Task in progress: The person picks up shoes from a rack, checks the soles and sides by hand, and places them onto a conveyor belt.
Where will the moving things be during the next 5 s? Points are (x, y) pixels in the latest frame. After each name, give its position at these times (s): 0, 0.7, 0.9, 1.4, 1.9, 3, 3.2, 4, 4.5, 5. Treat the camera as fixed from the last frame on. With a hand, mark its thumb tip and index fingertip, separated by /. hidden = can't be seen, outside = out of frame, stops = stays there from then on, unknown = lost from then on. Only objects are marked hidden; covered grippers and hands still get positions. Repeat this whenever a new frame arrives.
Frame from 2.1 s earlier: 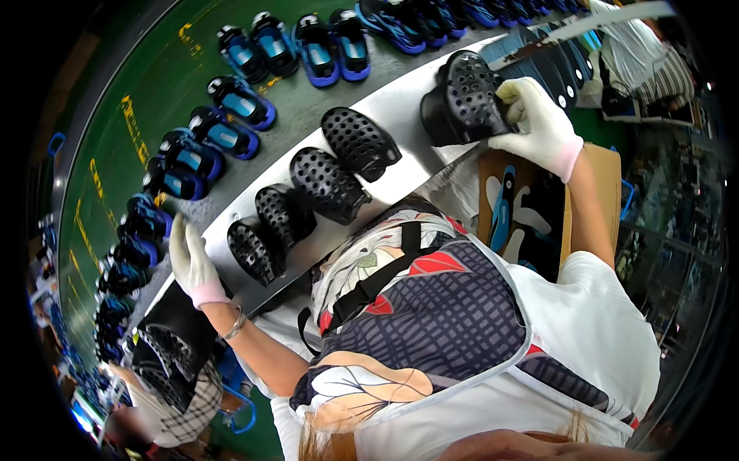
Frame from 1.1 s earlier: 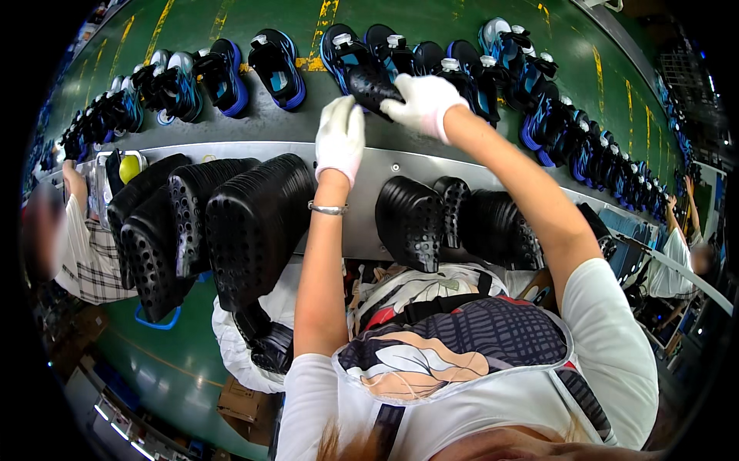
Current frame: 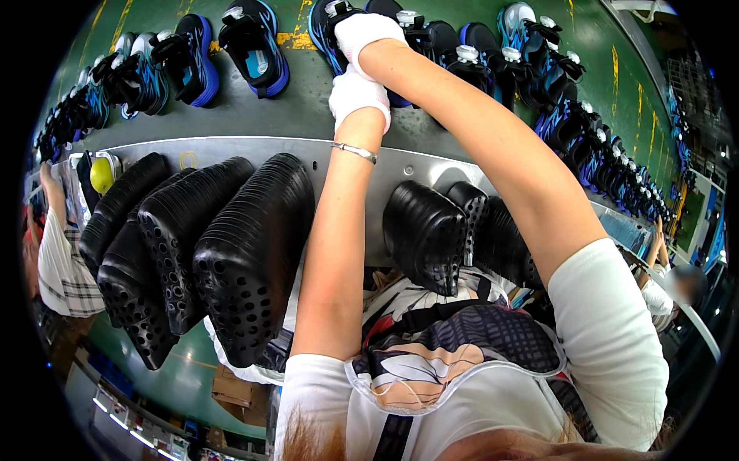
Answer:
black perforated shoe insert: hidden hidden hidden (586, 251) (586, 251) (402, 109) (384, 83) hidden hidden hidden
black and blue sneaker: (331, 32) (324, 20) (305, 26) (293, 45) stops
black and blue sneaker: (395, 23) (395, 23) (395, 23) (395, 23) (395, 23) (395, 23) (395, 23) (350, 19) (344, 12) (276, 34)
black and blue sneaker: (440, 44) (440, 44) (440, 44) (440, 44) (440, 44) (440, 44) (440, 44) (440, 44) (440, 44) (414, 55)
black and blue sneaker: (483, 55) (483, 55) (483, 55) (483, 55) (483, 55) (483, 55) (483, 55) (483, 55) (483, 55) (446, 56)
left hand: (368, 80)/(361, 84) (356, 81)/(348, 79) (340, 73)/(320, 60) (343, 96)/(325, 76) (414, 146)/(401, 125) (415, 114)/(413, 105) (404, 94)/(402, 99) (377, 78)/(372, 80) (375, 81)/(361, 74) (448, 103)/(425, 89)
right hand: (356, 47)/(347, 37) (344, 51)/(346, 46) (431, 118)/(430, 113) (591, 282)/(593, 276) (582, 283)/(591, 276) (443, 160)/(456, 144) (434, 111)/(443, 109) (352, 44)/(364, 40) (354, 41)/(363, 40) (465, 108)/(468, 98)

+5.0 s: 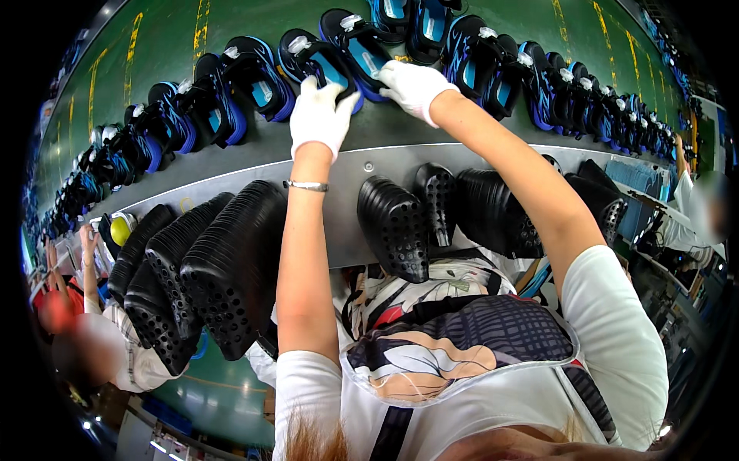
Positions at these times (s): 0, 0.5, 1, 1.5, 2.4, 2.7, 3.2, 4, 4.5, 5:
black perforated shoe insert: hidden hidden (592, 206) (579, 199) (600, 199) (467, 181) (302, 144) hidden hidden hidden
black and blue sneaker: (316, 67) (283, 57) (275, 85) (268, 80) (268, 80) (268, 80) (268, 80) (247, 67) (244, 68) (239, 92)
black and blue sneaker: (359, 52) (356, 60) (316, 60) (316, 60) (316, 60) (316, 60) (316, 60) (316, 60) (316, 60) (299, 51)
black and teal sneaker with silver toe: (393, 16) (393, 16) (393, 16) (393, 16) (393, 16) (393, 16) (393, 16) (393, 16) (393, 16) (336, 9)
left hand: (358, 95)/(339, 90) (290, 54)/(286, 70) (295, 116)/(273, 94) (318, 137)/(301, 112) (323, 147)/(308, 129) (425, 129)/(454, 118) (233, 111)/(272, 106) (302, 98)/(298, 102) (301, 98)/(296, 103) (349, 85)/(328, 75)
right hand: (383, 92)/(386, 82) (405, 100)/(400, 85) (604, 206)/(604, 200) (575, 228)/(587, 210) (596, 230)/(611, 214) (509, 214)/(515, 179) (315, 171)/(349, 146) (267, 84)/(278, 75) (264, 81)/(263, 75) (331, 36)/(334, 22)

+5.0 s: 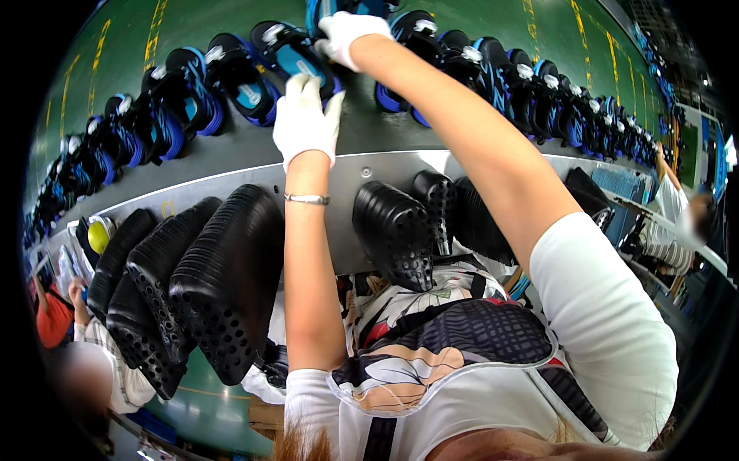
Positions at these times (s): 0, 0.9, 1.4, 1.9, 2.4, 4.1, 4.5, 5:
black perforated shoe insert: hidden hidden (549, 200) (585, 203) (360, 152) hidden hidden hidden
black and blue sneaker: (292, 58) (274, 80) (269, 80) (269, 80) (269, 80) (246, 72) (239, 71) (243, 79)
black and teal sneaker with silver toe: (328, 17) (320, 48) (320, 48) (320, 48) (320, 48) (320, 48) (320, 48) (307, 46)
left hand: (340, 94)/(318, 83) (292, 109)/(277, 95) (311, 131)/(298, 112) (391, 145)/(378, 122) (384, 166)/(382, 135) (298, 107)/(291, 103) (291, 107)/(287, 106) (343, 85)/(327, 77)
right hand: (323, 44)/(327, 31) (551, 154)/(551, 142) (563, 232)/(568, 222) (585, 225)/(594, 214) (414, 211)/(415, 172) (266, 88)/(274, 81) (261, 82)/(251, 71) (354, 120)/(360, 100)

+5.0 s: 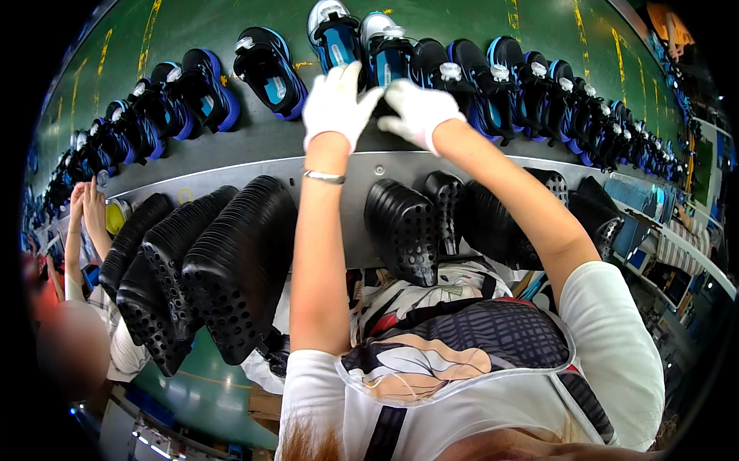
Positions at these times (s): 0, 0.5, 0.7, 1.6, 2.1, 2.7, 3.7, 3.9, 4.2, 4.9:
black perforated shoe insert: hidden hidden hidden (579, 219) (582, 217) (487, 172) (293, 96) hidden hidden hidden
black and teal sneaker with silver toe: (336, 40) (323, 54) (321, 45) (303, 79) (303, 79) (303, 79) (280, 66) (275, 66) (274, 62) (263, 63)
black and teal sneaker with silver toe: (387, 51) (379, 46) (375, 57) (320, 61) stops
left hand: (373, 81)/(357, 72) (318, 48)/(315, 68) (348, 66)/(329, 76) (308, 138)/(295, 123) (305, 144)/(300, 134) (418, 124)/(432, 111) (308, 109)/(301, 103) (305, 106)/(299, 105) (300, 111)/(297, 111) (288, 115)/(286, 117)
right hand: (383, 118)/(390, 98) (371, 88)/(382, 80) (382, 109)/(385, 97) (574, 248)/(584, 232) (575, 245)/(586, 229) (518, 223)/(528, 191) (303, 93)/(327, 77) (294, 89)/(303, 82) (288, 101)/(280, 93) (281, 93)/(271, 89)

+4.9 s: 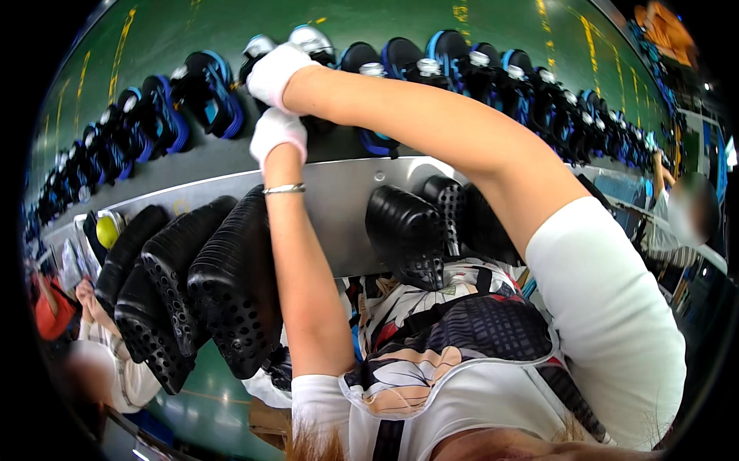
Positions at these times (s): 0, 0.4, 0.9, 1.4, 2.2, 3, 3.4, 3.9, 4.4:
black perforated shoe insert: hidden hidden hidden (583, 215) (596, 195) (329, 129) (306, 88) (284, 85) hidden
black and teal sneaker with silver toe: (261, 63) (226, 92) stops
black and teal sneaker with silver toe: (312, 48) (312, 48) (292, 79) (290, 76) (290, 76) (290, 76) (287, 67) (273, 65) (257, 62)
black and blue sneaker: (409, 63) (392, 76) (391, 67) (398, 65) stops
left hand: (289, 116)/(287, 119) (334, 116)/(319, 96) (315, 111)/(300, 102) (292, 134)/(279, 121) (459, 152)/(437, 120) (320, 123)/(327, 117) (326, 118)/(313, 106) (312, 100)/(305, 101) (301, 102)/(298, 106)
right hand: (283, 92)/(272, 89) (390, 152)/(380, 129) (401, 131)/(390, 120) (603, 241)/(603, 234) (595, 230)/(603, 217) (353, 164)/(372, 142) (325, 94)/(350, 90) (302, 82)/(338, 79) (274, 87)/(265, 75)

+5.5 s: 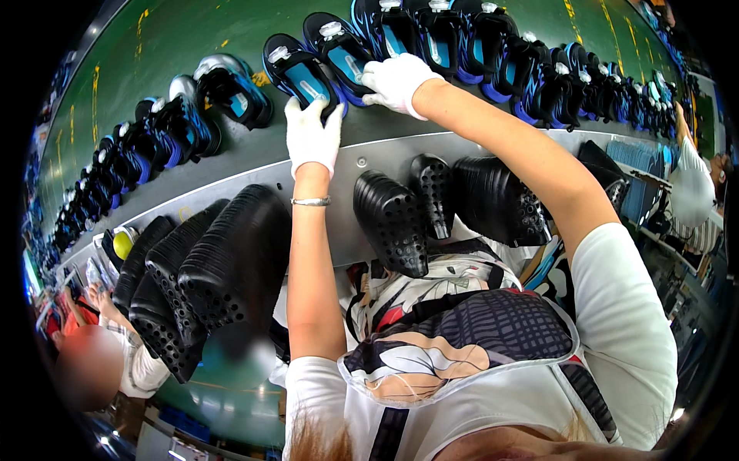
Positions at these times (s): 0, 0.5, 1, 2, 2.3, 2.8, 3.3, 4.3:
black perforated shoe insert: hidden hidden (590, 180) (590, 180) (585, 186) (609, 190) (388, 180) hidden
black and blue sneaker: (300, 75) (297, 59) (286, 75) (293, 71) (265, 84) (265, 84) (265, 84) (252, 69)
black and blue sneaker: (342, 55) (375, 60) stops
left hand: (341, 107)/(325, 99) (311, 80)/(306, 87) (300, 100)/(281, 90) (249, 67)/(241, 64) (237, 109)/(221, 100) (280, 126)/(261, 107) (345, 130)/(364, 117) (301, 107)/(294, 109)
right hand: (366, 99)/(372, 84) (503, 130)/(499, 108) (618, 210)/(619, 202) (579, 206)/(593, 185) (578, 210)/(591, 186) (598, 220)/(616, 198) (429, 215)/(413, 152) (275, 89)/(277, 84)

